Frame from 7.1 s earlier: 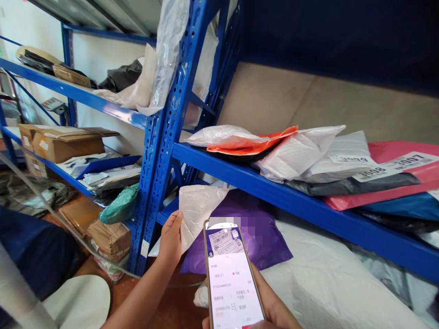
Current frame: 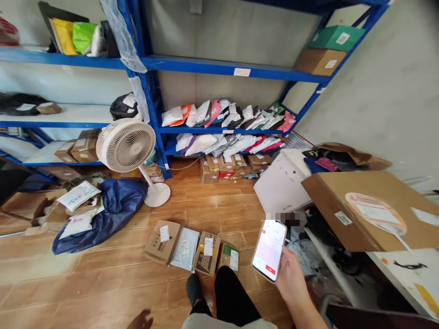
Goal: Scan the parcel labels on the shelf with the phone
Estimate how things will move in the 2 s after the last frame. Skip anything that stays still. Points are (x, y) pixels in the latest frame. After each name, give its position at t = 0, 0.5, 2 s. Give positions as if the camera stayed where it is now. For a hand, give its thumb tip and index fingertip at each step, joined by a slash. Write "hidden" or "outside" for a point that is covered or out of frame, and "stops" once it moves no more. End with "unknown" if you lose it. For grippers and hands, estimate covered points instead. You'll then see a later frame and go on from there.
smartphone: (270, 249) (269, 265) (276, 265)
left hand: (156, 309)/(155, 307) (245, 247)/(257, 254) (276, 293)/(255, 246)
right hand: (279, 242)/(270, 236) (274, 268)/(273, 253) (288, 278)/(276, 250)

